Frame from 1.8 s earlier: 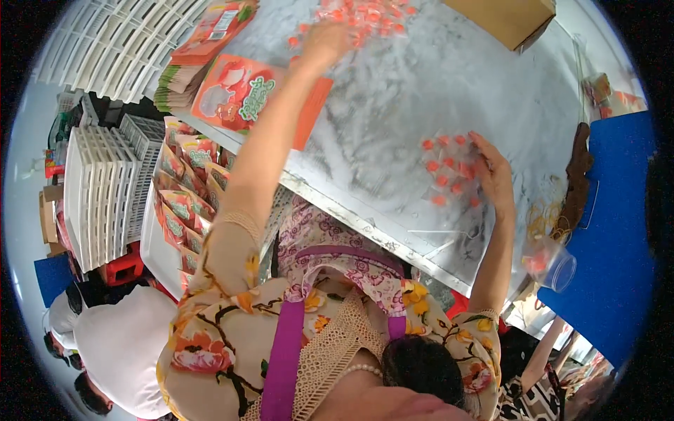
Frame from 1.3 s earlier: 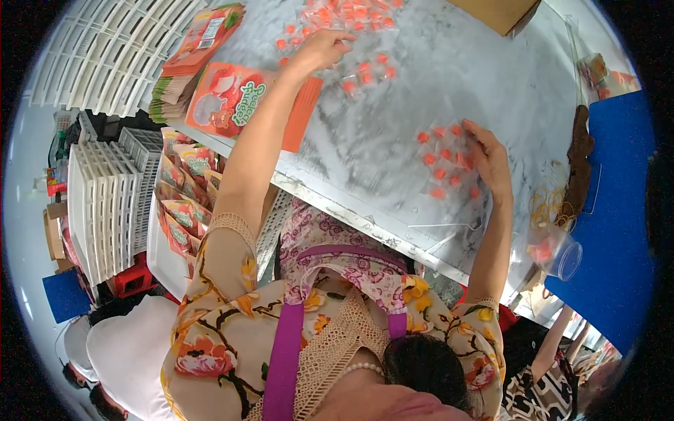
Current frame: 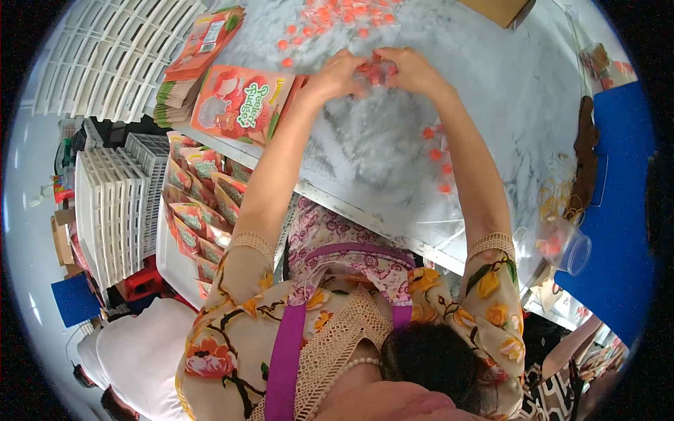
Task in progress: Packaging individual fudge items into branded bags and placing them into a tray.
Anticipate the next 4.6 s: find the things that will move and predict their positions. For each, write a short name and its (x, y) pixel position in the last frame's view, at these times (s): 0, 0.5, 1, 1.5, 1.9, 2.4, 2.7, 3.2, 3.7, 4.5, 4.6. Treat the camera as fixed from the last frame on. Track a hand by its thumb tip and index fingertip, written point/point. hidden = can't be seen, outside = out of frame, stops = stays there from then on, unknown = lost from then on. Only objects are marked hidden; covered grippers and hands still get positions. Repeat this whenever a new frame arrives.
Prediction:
orange Peeled Fudge bag: (241, 103) (241, 103) (236, 101) (253, 92) (262, 97) (281, 80) (313, 64) (299, 73) (372, 82) (379, 101) (375, 100)
bunch of wrapped orange fudge candies: (440, 158) (441, 147) (442, 150) (442, 150) (442, 150) (442, 150) (442, 150) (447, 150) (445, 147) (463, 118) (459, 117)
left hand: (362, 95)/(369, 63) (398, 139)/(400, 106) (279, 117)/(274, 103) (280, 125)/(276, 124) (283, 125)/(277, 129) (284, 116)/(288, 107) (288, 104)/(302, 85) (270, 78)/(291, 58) (348, 87)/(372, 67) (432, 114)/(442, 107) (427, 108)/(436, 103)
right hand: (393, 83)/(379, 57) (455, 149)/(459, 111) (452, 177)/(462, 153) (308, 137)/(290, 122) (304, 129)/(288, 118) (316, 129)/(308, 124) (335, 131)/(324, 117) (389, 148)/(411, 110) (415, 134)/(415, 125) (491, 100)/(486, 101) (480, 100)/(474, 101)

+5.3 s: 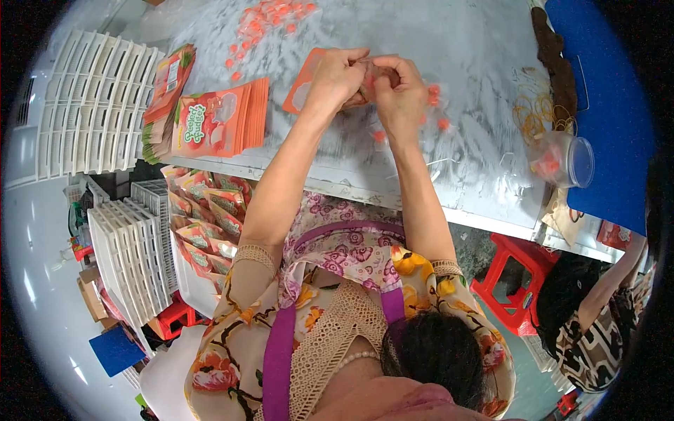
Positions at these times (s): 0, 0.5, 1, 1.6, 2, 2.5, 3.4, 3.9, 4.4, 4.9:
orange Peeled Fudge bag: (312, 82) (324, 88) (314, 65) (329, 75) (344, 84) (315, 57) (312, 71) (329, 74) (324, 64) (304, 85)
bunch of wrapped orange fudge candies: (383, 80) (422, 112) (409, 113) (445, 84) (369, 55) (315, 53) (308, 65) (308, 63) hidden hidden
left hand: (363, 62)/(367, 51) (355, 58)/(367, 53) (300, 37)/(313, 28) (316, 54)/(327, 42) (337, 61)/(355, 47) (303, 40)/(316, 25) (289, 52)/(298, 31) (283, 53)/(284, 39) (274, 56)/(280, 51) (282, 90)/(279, 78)
right hand: (386, 73)/(381, 60) (365, 36)/(386, 19) (378, 135)/(400, 84) (433, 77)/(437, 68) (390, 16)/(398, 6) (405, 22)/(411, 12) (356, 45)/(359, 29) (368, 79)/(368, 75) (378, 46)/(378, 47) (357, 55)/(355, 56)

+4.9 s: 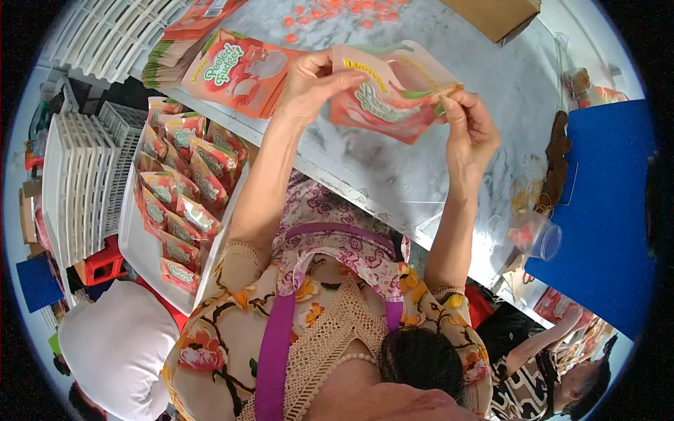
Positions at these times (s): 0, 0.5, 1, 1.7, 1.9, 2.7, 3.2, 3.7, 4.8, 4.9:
orange Peeled Fudge bag: (388, 93) (374, 103) (373, 123) (349, 125) (308, 135) (108, 228) (154, 246) hidden hidden hidden
bunch of wrapped orange fudge candies: hidden hidden hidden hidden hidden hidden (386, 13) (441, 99) (432, 136) (433, 137)
left hand: (360, 83)/(363, 70) (359, 80)/(364, 72) (374, 100)/(377, 88) (340, 101)/(342, 84) (284, 119)/(291, 107) (115, 235)/(102, 230) (164, 247)/(149, 246) (282, 127)/(289, 113) (413, 147)/(436, 119) (412, 148)/(433, 123)
right hand: (449, 97)/(446, 97) (430, 93)/(438, 80) (396, 105)/(407, 95) (400, 109)/(397, 99) (364, 109)/(357, 93) (272, 51)/(266, 34) (390, 3)/outside (467, 86)/(454, 86) (439, 148)/(442, 130) (437, 153)/(441, 135)

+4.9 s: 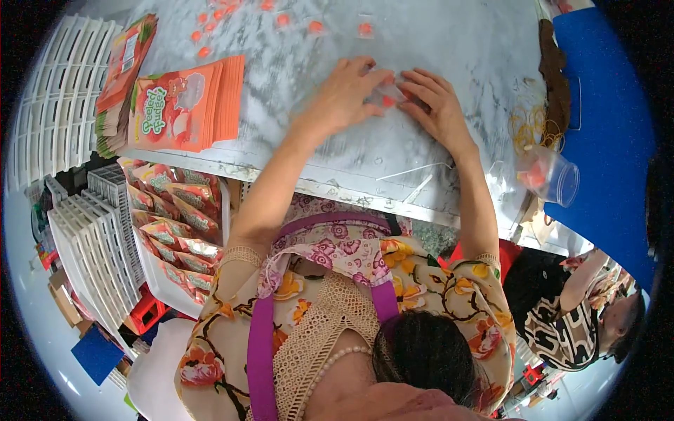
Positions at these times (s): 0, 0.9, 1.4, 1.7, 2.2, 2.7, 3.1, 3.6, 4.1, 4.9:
bunch of wrapped orange fudge candies: (392, 93) (399, 104) (399, 104) (387, 91) (382, 96) (383, 94) (383, 94) (383, 94) (399, 96) (364, 88)
left hand: (376, 110)/(390, 74) (275, 20)/outside (299, 50)/(305, 25) (342, 76)/(353, 48) (233, 33)/(223, 15) (258, 13)/(261, 0) (251, 10)/(270, 2) (265, 33)/(271, 6) (341, 48)/(331, 25) (364, 36)/(365, 26)
right hand: (407, 106)/(405, 84) (357, 7)/outside (344, 22)/(315, 17) (414, 72)/(383, 57) (423, 81)/(398, 63) (422, 79)/(399, 61) (418, 78)/(398, 62) (459, 80)/(453, 55) (409, 140)/(452, 92) (368, 94)/(367, 64)

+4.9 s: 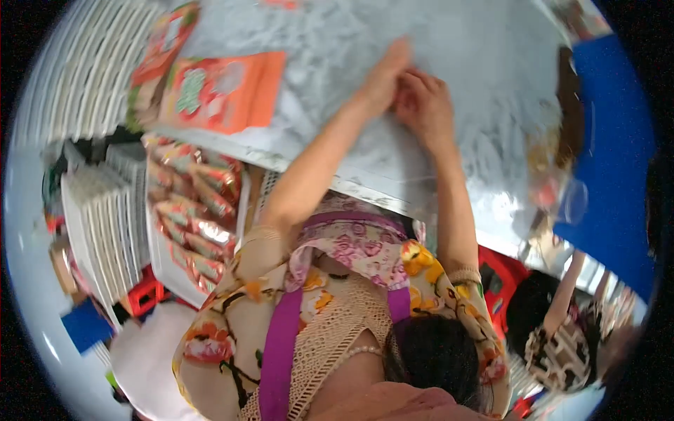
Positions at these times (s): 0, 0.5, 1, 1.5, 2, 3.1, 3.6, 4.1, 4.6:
orange Peeled Fudge bag: (205, 94) (209, 90) (225, 80) (234, 78) (259, 74) (216, 96) (233, 97) (217, 86) (222, 85)
stack of empty orange fudge bags: (222, 93) (222, 93) (222, 93) (222, 93) (222, 93) (231, 96) (246, 99) (226, 82) (233, 89)
bunch of wrapped orange fudge candies: (406, 95) (422, 96) (423, 87) (397, 88) (416, 93) (408, 88) (411, 91) (414, 90) (444, 94)
left hand: (410, 51)/(410, 43) (252, 96)/(244, 83) (243, 80)/(242, 81) (285, 83)/(279, 82) (218, 76)/(200, 70) (211, 79)/(217, 52) (229, 83)/(234, 56) (213, 78)/(217, 70) (199, 106)/(206, 115)
right hand: (406, 105)/(409, 77) (421, 84)/(423, 75) (429, 81)/(429, 62) (407, 79)/(406, 64) (429, 87)/(430, 70) (424, 88)/(423, 68) (425, 91)/(425, 71) (425, 93)/(426, 72) (452, 86)/(460, 70)

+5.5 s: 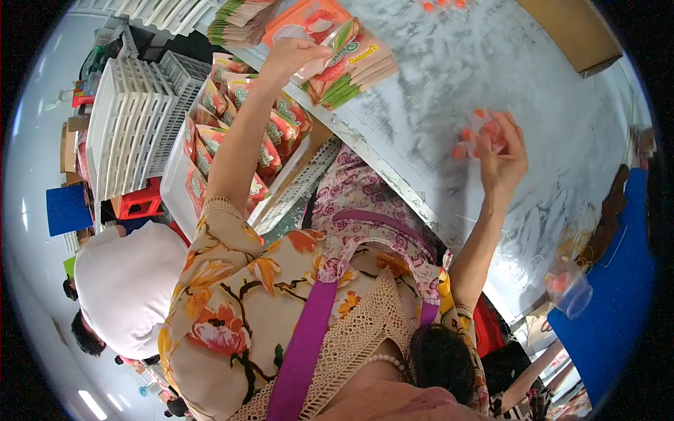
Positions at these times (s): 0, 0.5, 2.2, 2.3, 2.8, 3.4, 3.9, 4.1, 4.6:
orange Peeled Fudge bag: (319, 44) (324, 41) (422, 39) (428, 46) (453, 73) (471, 71) (453, 85) (447, 75) (454, 72)
bunch of wrapped orange fudge candies: (489, 137) (450, 113) (452, 114) (454, 107) (455, 124) (523, 123) (490, 104) (483, 114) (493, 115)
left hand: (328, 48)/(324, 56) (347, 67)/(343, 67) (437, 77)/(439, 73) (436, 79)/(436, 76) (449, 57)/(450, 50) (478, 64)/(487, 60) (476, 74)/(480, 78) (478, 80)/(485, 89) (491, 80)/(492, 80)
right hand: (488, 130)/(493, 110) (445, 104)/(437, 84) (450, 105)/(449, 91) (449, 98)/(450, 87) (451, 110)/(452, 106) (523, 105)/(535, 98) (493, 91)/(497, 84) (494, 93)/(493, 88) (510, 92)/(487, 90)

